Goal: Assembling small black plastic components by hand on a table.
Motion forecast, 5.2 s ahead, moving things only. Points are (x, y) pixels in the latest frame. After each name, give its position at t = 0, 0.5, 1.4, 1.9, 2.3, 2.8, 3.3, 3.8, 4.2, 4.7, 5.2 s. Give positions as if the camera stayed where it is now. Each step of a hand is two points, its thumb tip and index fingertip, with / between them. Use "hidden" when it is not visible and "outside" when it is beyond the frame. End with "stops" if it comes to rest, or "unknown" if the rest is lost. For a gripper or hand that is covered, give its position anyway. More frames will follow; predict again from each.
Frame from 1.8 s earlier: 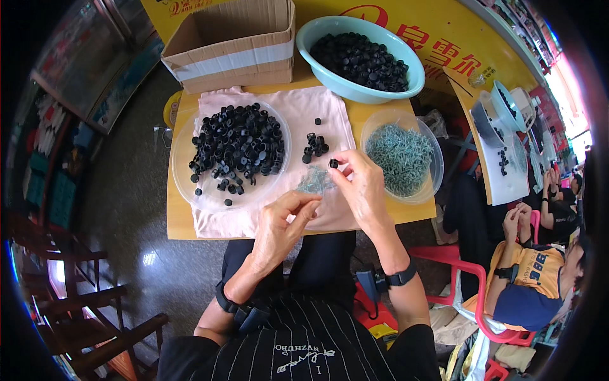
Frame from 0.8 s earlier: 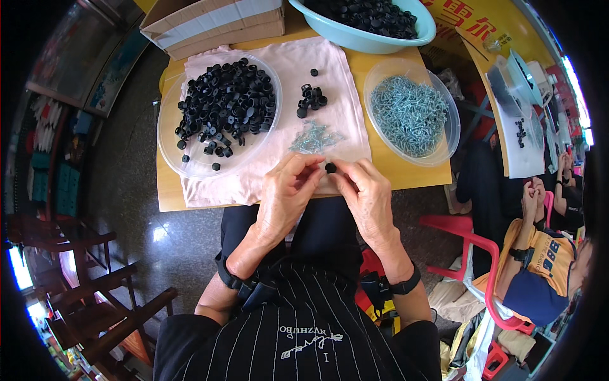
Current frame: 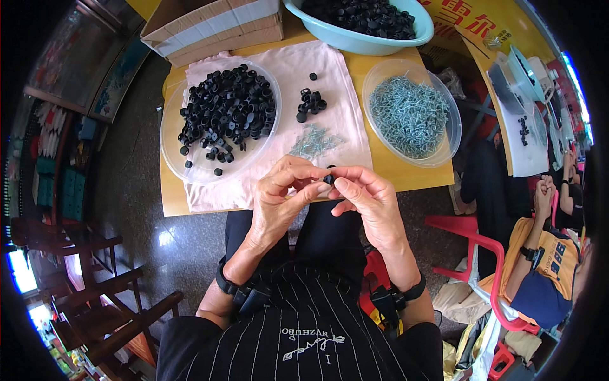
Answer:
black plastic plunger insert: (328, 179) (360, 169) (357, 166) (350, 175) (347, 177) (356, 171) (350, 177) (365, 186) (356, 190) (348, 195) (340, 194)
black plastic barrel cap: (331, 167) (331, 167) (331, 167) (331, 167) (331, 167) (331, 167) (337, 176) (336, 192) (331, 197) (323, 194) (330, 194)
small metal spring: hidden hidden (334, 147) (338, 176) (336, 177) (347, 171) (343, 178) (359, 187) (347, 190) (337, 195) (338, 194)
left hand: (320, 187)/(323, 172) (337, 145)/(339, 137) (326, 146)/(326, 142) (326, 177)/(328, 173) (327, 183)/(325, 177) (321, 177)/(319, 161) (338, 186)/(337, 167) (330, 207)/(334, 182) (325, 210)/(328, 186) (317, 204)/(317, 184) (322, 207)/(322, 183)
right hand: (342, 181)/(332, 172) (359, 177)/(363, 162) (358, 175)/(358, 162) (358, 180)/(350, 168) (353, 186)/(348, 170) (361, 180)/(358, 166) (350, 186)/(350, 171) (375, 194)/(368, 177) (365, 199)/(361, 180) (349, 210)/(353, 188) (346, 207)/(347, 187)

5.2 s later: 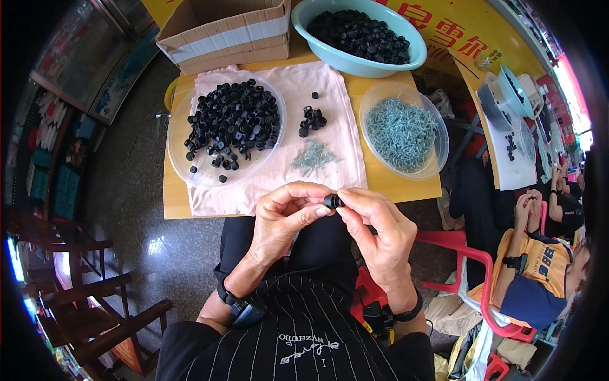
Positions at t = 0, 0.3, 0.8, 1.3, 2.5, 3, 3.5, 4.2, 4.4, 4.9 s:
black plastic plunger insert: (315, 95) (315, 95) (315, 95) (315, 95) (315, 95) (327, 101) (332, 132) (338, 187) stops
left hand: (322, 213)/(323, 191) (328, 211)/(329, 190) (330, 208)/(330, 188) (332, 207)/(331, 191) (323, 190)/(327, 185) (323, 174)/(326, 163) (336, 164)/(338, 156) (316, 189)/(323, 183) (315, 190)/(320, 183) (324, 191)/(327, 184)
right hand: (344, 213)/(347, 194) (349, 210)/(348, 189) (347, 206)/(346, 185) (346, 206)/(347, 182) (327, 97)/(325, 89) (329, 108)/(330, 98) (351, 192)/(349, 182) (348, 191)/(342, 179) (346, 194)/(342, 180) (342, 189)/(336, 176)

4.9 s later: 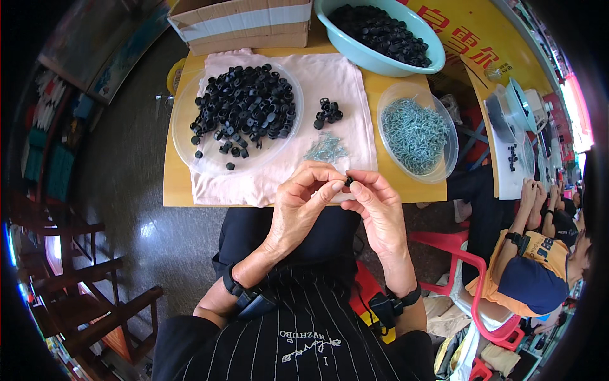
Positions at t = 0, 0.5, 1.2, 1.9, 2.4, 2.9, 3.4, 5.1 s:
black plastic plunger insert: (348, 181) (370, 169) (383, 178) (369, 190) (364, 194) (359, 193) (357, 192) (357, 186)
small metal spring: (344, 181) (355, 180) (374, 178) (360, 189) (355, 193) hidden hidden hidden
black plastic barrel cap: hidden hidden (360, 170) (344, 192) (343, 190) (350, 192) (351, 191) (353, 187)
left hand: (338, 187)/(341, 180) (338, 131)/(346, 114) (352, 181)/(361, 162) (337, 205)/(341, 182) (330, 192)/(345, 178) (338, 197)/(348, 179) (338, 195)/(350, 180) (339, 187)/(345, 188)
right hand: (356, 186)/(350, 172) (371, 178)/(371, 164) (383, 189)/(386, 170) (377, 201)/(371, 181) (364, 206)/(367, 185) (364, 203)/(367, 185) (366, 201)/(365, 184) (355, 197)/(362, 176)

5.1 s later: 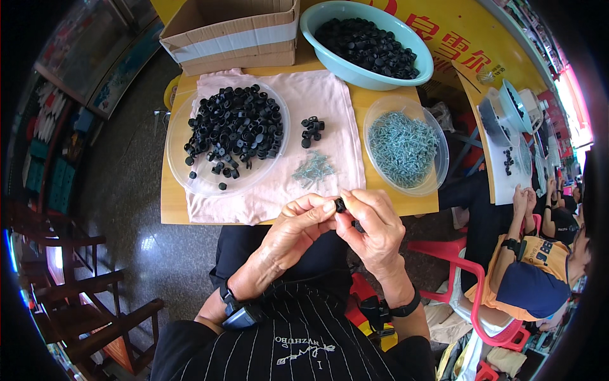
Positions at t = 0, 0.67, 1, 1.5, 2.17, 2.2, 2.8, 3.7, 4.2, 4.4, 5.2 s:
black plastic plunger insert: (343, 204) (346, 198) (340, 198) (389, 114) hidden hidden hidden hidden hidden hidden hidden
black plastic barrel cap: (339, 205) (342, 200) (336, 199) (387, 114) hidden hidden hidden hidden hidden hidden hidden
black plastic plunger insert: hidden hidden hidden hidden (318, 134) (317, 134) (330, 201) (345, 201) (345, 201) (344, 195) (347, 205)
small metal spring: hidden hidden hidden hidden hidden hidden hidden hidden hidden (333, 189) (342, 206)
left hand: (325, 205)/(332, 206) (327, 202)/(337, 194) (329, 210)/(324, 176) (322, 203)/(323, 182) (319, 211)/(324, 201) (320, 211)/(325, 201) (324, 206)/(325, 195) (325, 178)/(324, 172) (325, 182)/(324, 175) (329, 192)/(326, 187) (333, 217)/(336, 207)
right hand: (342, 214)/(347, 194) (343, 207)/(351, 187) (339, 213)/(351, 187) (384, 124)/(391, 107) (320, 140)/(318, 129) (319, 141)/(318, 131) (334, 210)/(334, 189) (348, 209)/(351, 202) (347, 208)/(350, 199) (346, 205)/(345, 193) (354, 211)/(346, 200)

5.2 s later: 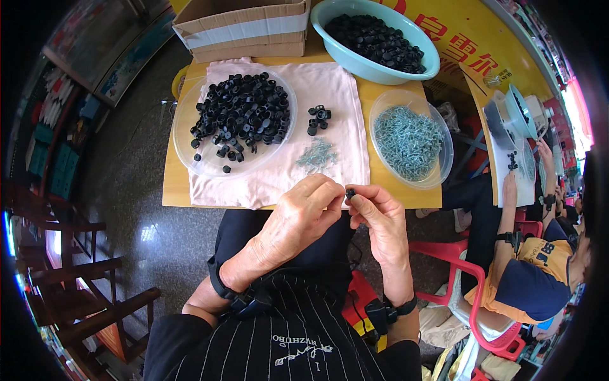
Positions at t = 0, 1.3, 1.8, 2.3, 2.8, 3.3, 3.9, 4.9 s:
black plastic plunger insert: (350, 193) (354, 183) (362, 187) (357, 202) (349, 202) (343, 202) (347, 201) (348, 199)
small metal spring: (345, 193) (347, 183) (359, 187) (346, 200) (344, 201) hidden hidden hidden
black plastic barrel cap: (312, 130) (325, 140) (340, 194) (330, 199) (335, 201) (335, 202) (340, 203) (344, 200)
left hand: (336, 204)/(339, 194) (317, 149)/(323, 140) (332, 206)/(335, 185) (320, 203)/(328, 186) (325, 208)/(328, 188) (325, 212)/(328, 192) (332, 215)/(334, 193) (335, 210)/(335, 199)
right hand: (357, 200)/(350, 189) (358, 190)/(354, 180) (370, 196)/(359, 180) (356, 215)/(360, 194) (350, 216)/(357, 195) (348, 215)/(351, 195) (353, 209)/(354, 192) (348, 207)/(354, 188)

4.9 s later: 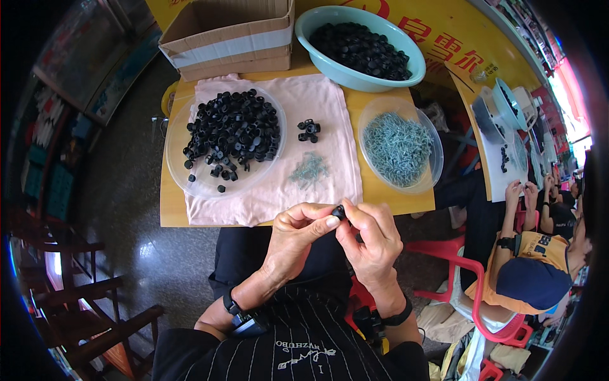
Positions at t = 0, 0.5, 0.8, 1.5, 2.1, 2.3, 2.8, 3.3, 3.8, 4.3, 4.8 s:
black plastic plunger insert: (342, 211) (340, 199) (342, 198) (332, 194) (328, 203) (322, 203) (321, 220) (324, 221) (318, 206) (356, 111) hidden
black plastic barrel cap: (338, 213) (335, 201) (338, 200) (328, 194) (325, 203) (319, 203) (317, 221) (320, 221) (314, 205) (355, 111) hidden
left hand: (330, 223)/(329, 212) (328, 210)/(328, 200) (330, 210)/(329, 202) (322, 208)/(321, 190) (322, 219)/(316, 204) (309, 214)/(306, 206) (298, 225)/(305, 224) (305, 219)/(325, 223) (300, 200)/(326, 207) (297, 191)/(321, 197) (316, 220)/(331, 217)
right hand: (343, 219)/(347, 201) (340, 209)/(345, 188) (342, 206)/(346, 186) (336, 209)/(339, 187) (329, 211)/(334, 197) (322, 221)/(328, 195) (320, 229)/(325, 216) (324, 230)/(330, 213) (317, 214)/(322, 198) (353, 124)/(363, 111) (328, 122)/(328, 111)

